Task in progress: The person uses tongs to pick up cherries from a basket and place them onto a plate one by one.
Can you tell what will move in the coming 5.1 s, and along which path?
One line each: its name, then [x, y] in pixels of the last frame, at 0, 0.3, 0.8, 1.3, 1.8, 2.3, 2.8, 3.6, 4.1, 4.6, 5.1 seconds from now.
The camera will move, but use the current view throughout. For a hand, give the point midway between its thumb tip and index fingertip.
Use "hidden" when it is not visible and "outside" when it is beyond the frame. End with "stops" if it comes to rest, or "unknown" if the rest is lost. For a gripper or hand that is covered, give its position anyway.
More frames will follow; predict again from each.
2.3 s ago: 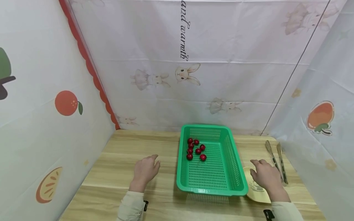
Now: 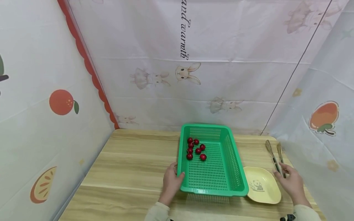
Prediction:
right hand: [274, 167] [277, 165] [279, 166] [281, 170] unknown

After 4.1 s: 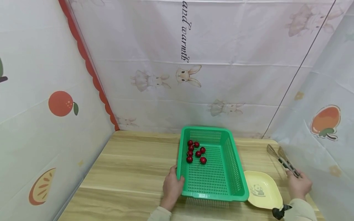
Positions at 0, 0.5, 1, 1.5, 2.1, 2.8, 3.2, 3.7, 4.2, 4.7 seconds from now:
metal tongs: [284, 162] [282, 161] [277, 159] [268, 154] [258, 149] [239, 148] [228, 146] [219, 147] [213, 149] [209, 149]
right hand: [288, 169] [285, 168] [283, 166] [275, 162] [266, 156] [248, 152] [237, 148] [226, 146] [219, 146] [213, 147]

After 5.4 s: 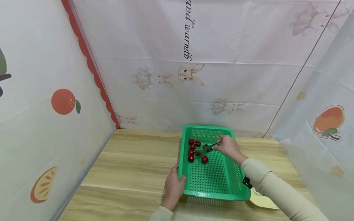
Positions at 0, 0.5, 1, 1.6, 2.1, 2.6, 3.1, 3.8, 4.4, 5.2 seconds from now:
metal tongs: [209, 148] [209, 147] [208, 147] [207, 146] [208, 145] [215, 146] [226, 148] [248, 151] [269, 158] [276, 171]
dark red cherry: [199, 153] [199, 153] [199, 153] [198, 152] [198, 150] [202, 150] [210, 150] [227, 149] [244, 153] [256, 169]
right hand: [213, 146] [213, 143] [212, 144] [210, 143] [212, 141] [219, 142] [232, 146] [256, 150] [277, 158] [286, 171]

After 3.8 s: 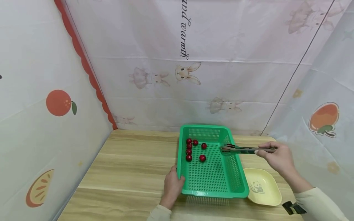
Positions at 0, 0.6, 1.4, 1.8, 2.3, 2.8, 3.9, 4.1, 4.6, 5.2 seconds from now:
metal tongs: [247, 150] [268, 156] [275, 169] [276, 171] [271, 170] [271, 164] [254, 146] [248, 145] [236, 144] [225, 143]
dark red cherry: [226, 149] [243, 152] [255, 168] [256, 170] [252, 169] [249, 170] stops
yellow panda plate: [262, 187] [262, 187] [262, 187] [262, 187] [261, 180] stops
right hand: [254, 149] [276, 156] [285, 168] [285, 170] [280, 170] [281, 165] [263, 147] [256, 145] [244, 144] [231, 141]

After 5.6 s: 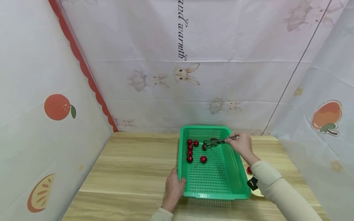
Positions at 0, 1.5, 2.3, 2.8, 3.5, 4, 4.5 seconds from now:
metal tongs: [220, 142] [212, 140] [209, 140] [212, 139] [221, 142] [235, 145] [249, 150]
dark red cherry: [205, 147] [204, 142] [201, 143] [202, 141] [206, 143] [216, 145] [224, 147]
right hand: [225, 139] [215, 136] [213, 136] [215, 135] [226, 139] [242, 144] [257, 150]

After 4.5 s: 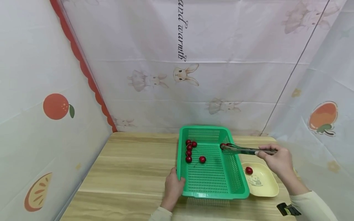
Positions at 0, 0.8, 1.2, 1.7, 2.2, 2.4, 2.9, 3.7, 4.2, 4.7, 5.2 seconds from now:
metal tongs: [248, 150] [270, 159] [274, 166] [278, 174] [282, 174] [281, 173] [275, 163] [253, 154] [244, 151] [232, 149] [222, 150]
dark red cherry: [223, 147] [241, 150] [246, 157] [254, 166] [257, 172] [258, 172] [258, 172] [258, 172] [258, 172] [258, 172] hidden
right hand: [255, 150] [277, 161] [283, 169] [288, 174] [292, 175] [291, 174] [284, 166] [261, 156] [251, 152] [240, 149] [229, 149]

